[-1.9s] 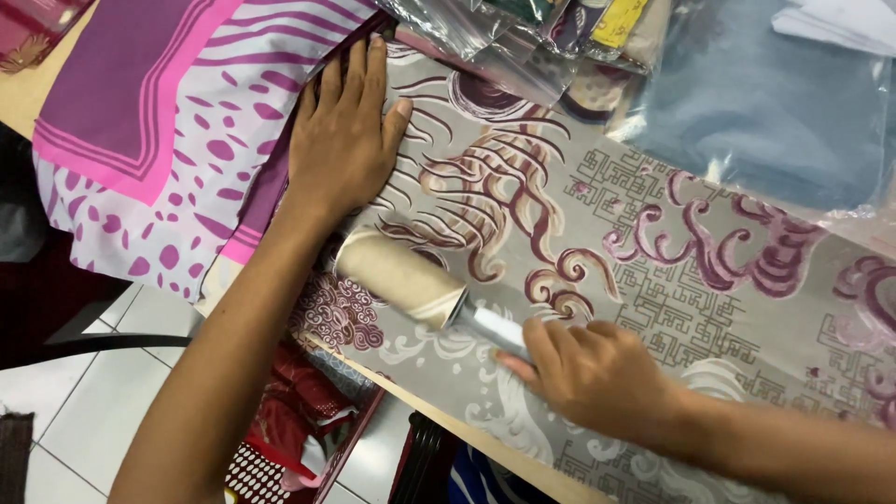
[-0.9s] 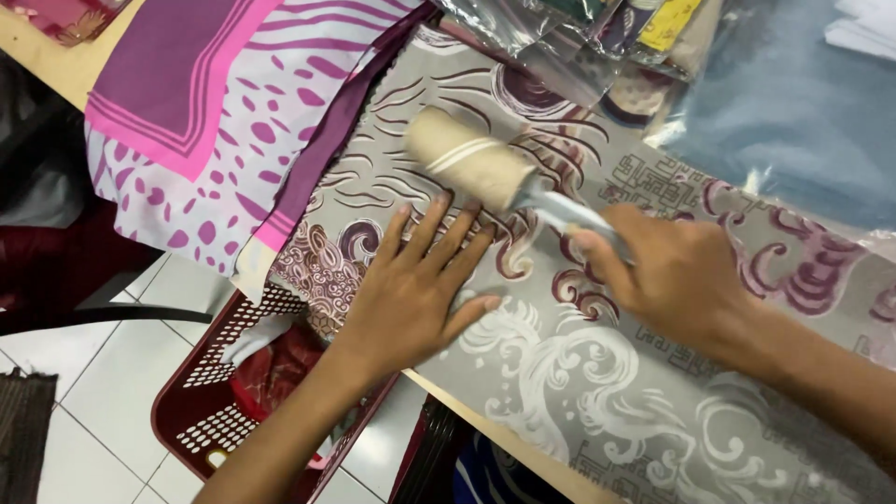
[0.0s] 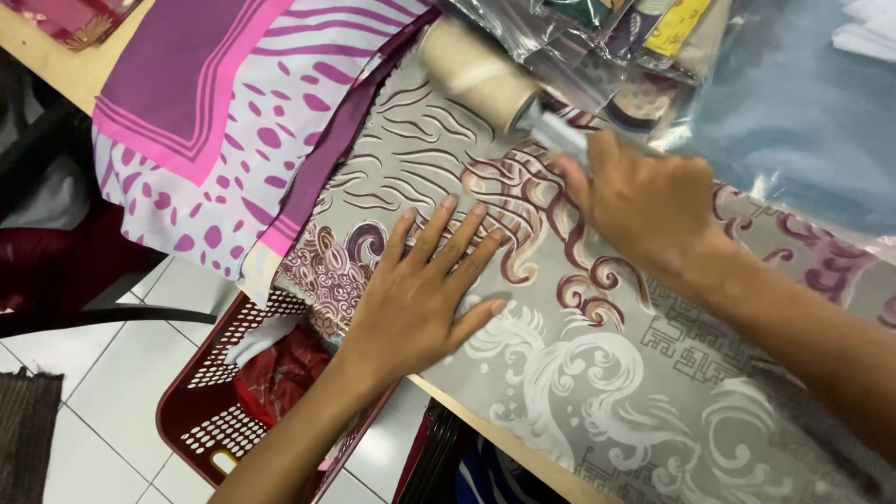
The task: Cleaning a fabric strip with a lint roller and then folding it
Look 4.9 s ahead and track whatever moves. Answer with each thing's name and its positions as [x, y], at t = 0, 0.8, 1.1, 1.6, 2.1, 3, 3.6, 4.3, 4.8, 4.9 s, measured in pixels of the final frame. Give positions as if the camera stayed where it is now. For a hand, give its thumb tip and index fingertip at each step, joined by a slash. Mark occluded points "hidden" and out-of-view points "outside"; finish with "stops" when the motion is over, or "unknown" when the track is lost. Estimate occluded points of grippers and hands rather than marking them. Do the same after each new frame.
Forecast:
lint roller with grey handle: [511, 101] [479, 100] [469, 129] [454, 176] [464, 179] [428, 249] [508, 119] [392, 280] [396, 280] [405, 265]
left hand: [508, 304]/[504, 233] [505, 304]/[504, 233] [505, 304]/[504, 233] [506, 306]/[502, 230] [490, 288]/[487, 252] [376, 332]/[376, 314] [367, 330]/[365, 305] [363, 332]/[359, 317] [356, 367]/[349, 342] [369, 379]/[360, 335]
right hand: [558, 165]/[606, 169] [533, 178]/[573, 174] [517, 193]/[575, 195] [507, 235]/[553, 223] [532, 250]/[563, 246] [509, 299]/[533, 290] [555, 202]/[600, 208] [446, 344]/[487, 322] [462, 350]/[494, 324] [464, 332]/[508, 329]

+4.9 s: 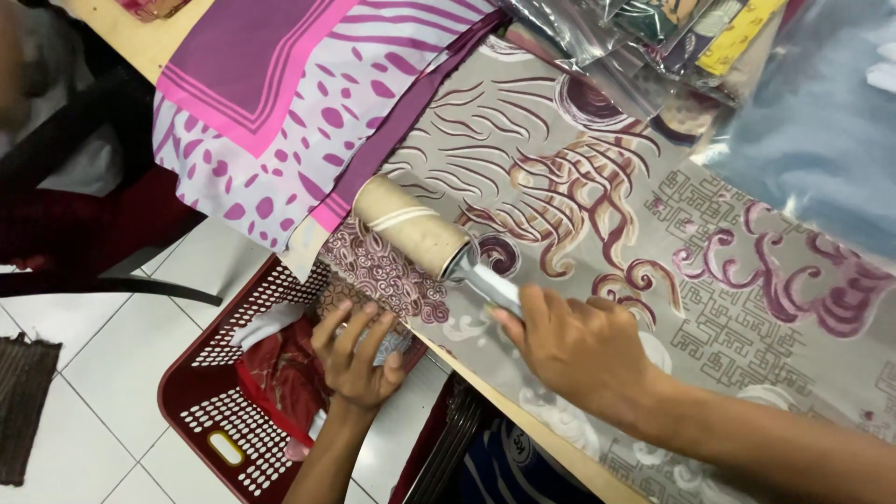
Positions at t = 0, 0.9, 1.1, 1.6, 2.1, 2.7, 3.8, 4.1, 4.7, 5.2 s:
lint roller with grey handle: [442, 249] [567, 179] [496, 254] [571, 198] [541, 196] [491, 247] [546, 164] [522, 200] [518, 206] [540, 173]
left hand: [396, 356]/[388, 315] [412, 340]/[413, 298] [379, 304]/[400, 295] [457, 229]/[446, 182] [480, 244]/[430, 168] [404, 301]/[416, 277] [313, 240]/[321, 227] [337, 256]/[316, 249] [333, 233]/[312, 213] [370, 198]/[361, 189]
right hand: [495, 318]/[536, 319] [615, 259]/[643, 261] [552, 325]/[581, 320] [628, 273]/[658, 263] [607, 259]/[636, 258] [573, 294]/[595, 282] [609, 235]/[633, 233] [597, 259]/[615, 248] [593, 250]/[613, 250] [607, 230]/[632, 229]

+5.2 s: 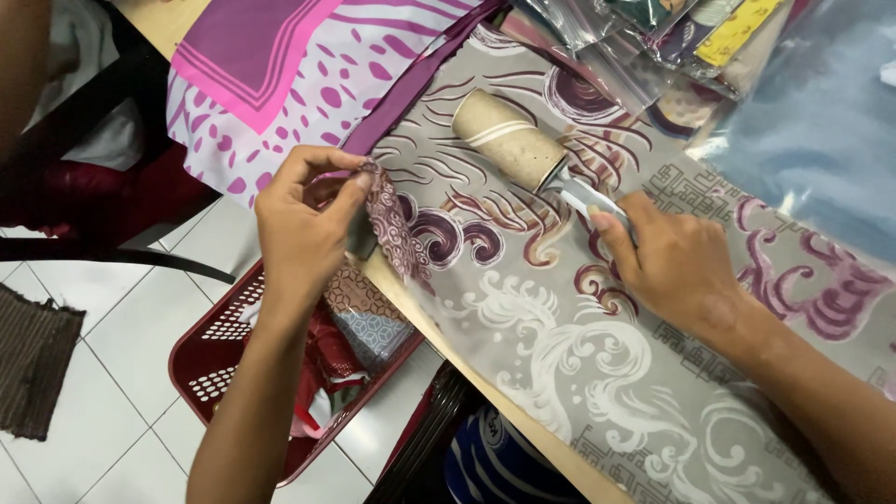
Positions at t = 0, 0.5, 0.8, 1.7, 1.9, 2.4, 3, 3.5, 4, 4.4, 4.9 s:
lint roller with grey handle: [539, 162] [518, 191] [479, 237] [560, 70] [523, 115] [523, 140] [493, 239] [585, 142] [619, 146] [541, 181] [426, 238]
left hand: [366, 177]/[357, 168] [328, 225]/[324, 204] [413, 274]/[404, 258] [482, 220]/[461, 154] [484, 219]/[463, 151] [484, 209]/[456, 143] [382, 233]/[391, 210] [373, 249]/[393, 228] [374, 251]/[396, 229] [424, 323]/[429, 292] [417, 322]/[430, 290]
right hand: [602, 221]/[629, 222] [597, 244]/[606, 253] [549, 283]/[573, 277] [593, 140]/[635, 151] [567, 187]/[613, 199] [576, 213]/[615, 218] [568, 305]/[587, 299] [642, 222]/[663, 228] [667, 221]/[690, 233] [585, 251]/[618, 260] [491, 288]/[526, 287]

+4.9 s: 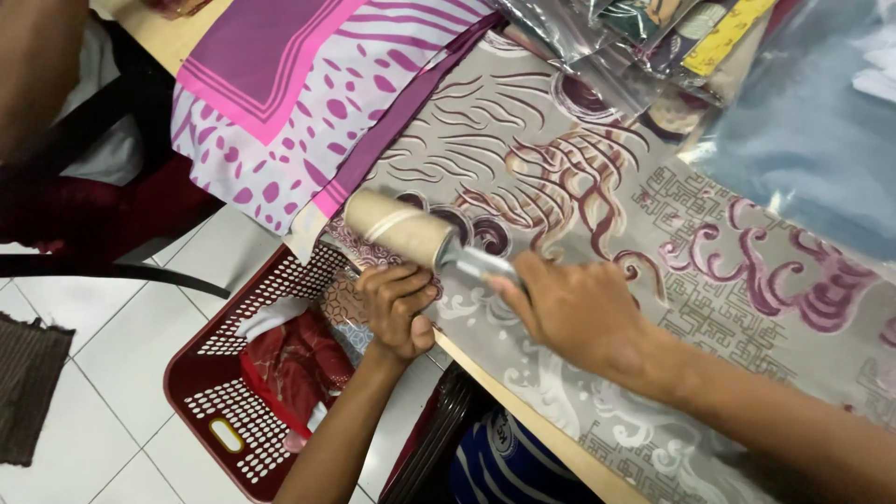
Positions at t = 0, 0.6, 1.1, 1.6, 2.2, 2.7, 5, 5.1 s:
lint roller with grey handle: [431, 242] [419, 243] [458, 280] [455, 285] [400, 271] hidden outside outside
grey fabric strip with purple swirls: [798, 374] [798, 374] [798, 374] [798, 374] [798, 374] [798, 374] [735, 357] [758, 365]
left hand: [423, 326]/[434, 295] [423, 327]/[434, 302] [335, 297]/[350, 259] [313, 282]/[345, 255] [292, 292]/[308, 259] [448, 293]/[453, 280] outside outside
right hand: [496, 289]/[529, 288] [492, 289]/[525, 288] [539, 343]/[563, 344] [523, 351]/[556, 343] [463, 334]/[490, 306] unknown

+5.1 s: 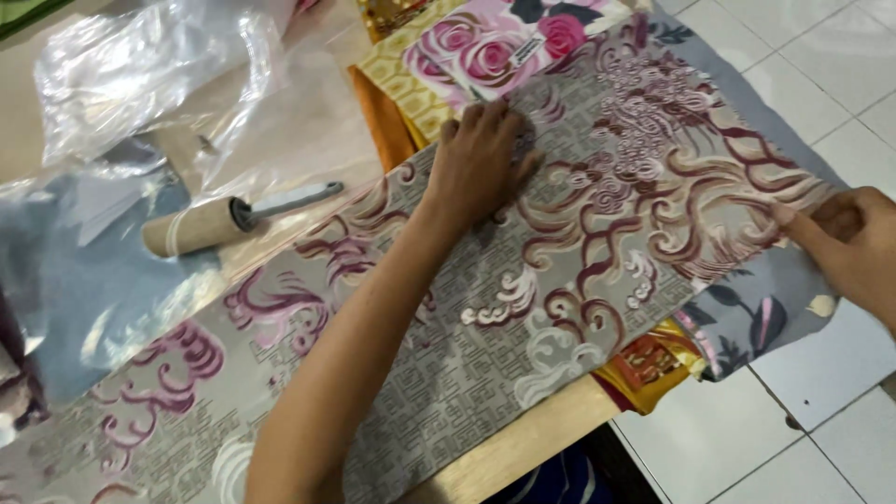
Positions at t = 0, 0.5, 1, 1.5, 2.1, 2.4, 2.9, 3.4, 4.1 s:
grey fabric strip with purple swirls: [235, 406] [264, 402] [278, 387] [273, 387] [265, 398] [272, 399] [266, 393] [276, 381] [265, 381]
left hand: [538, 153]/[518, 124] [559, 66]/[546, 48] [597, 47]/[596, 51] outside [628, 88]/[597, 72] [601, 116]/[555, 112] [609, 87]/[556, 102] [635, 77]/[625, 70] [638, 30]/[625, 22]
right hand: [778, 208]/[814, 225] [777, 195]/[820, 236] [788, 191]/[825, 194] [846, 159]/[857, 218] [847, 175]/[847, 221] [837, 183]/[827, 218] [805, 208]/[799, 219] [787, 230]/[771, 252] [803, 227]/[793, 229]

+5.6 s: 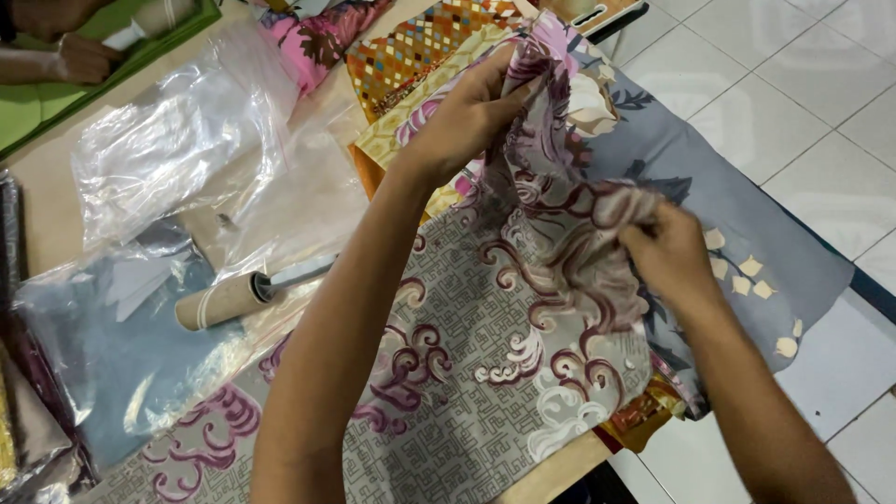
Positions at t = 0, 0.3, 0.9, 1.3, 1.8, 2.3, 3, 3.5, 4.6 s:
grey fabric strip with purple swirls: [273, 448] [279, 443] [287, 446] [311, 432] [319, 428] [317, 425] [322, 426] [324, 432] [312, 437]
left hand: [544, 89]/[556, 75] [559, 95]/[575, 78] [583, 74]/[591, 63] [637, 116]/[646, 119] [668, 139]/[660, 116] [664, 229]/[636, 249] [721, 176]/[679, 196] [732, 173]/[698, 188] [670, 178]/[638, 200]
right hand: [614, 226]/[607, 207] [611, 200]/[618, 196] [708, 207]/[693, 194] [799, 276]/[794, 265] [778, 270]/[765, 276] [796, 267]/[782, 251] [804, 266]/[824, 281] [738, 282]/[754, 263] [785, 277]/[758, 276]

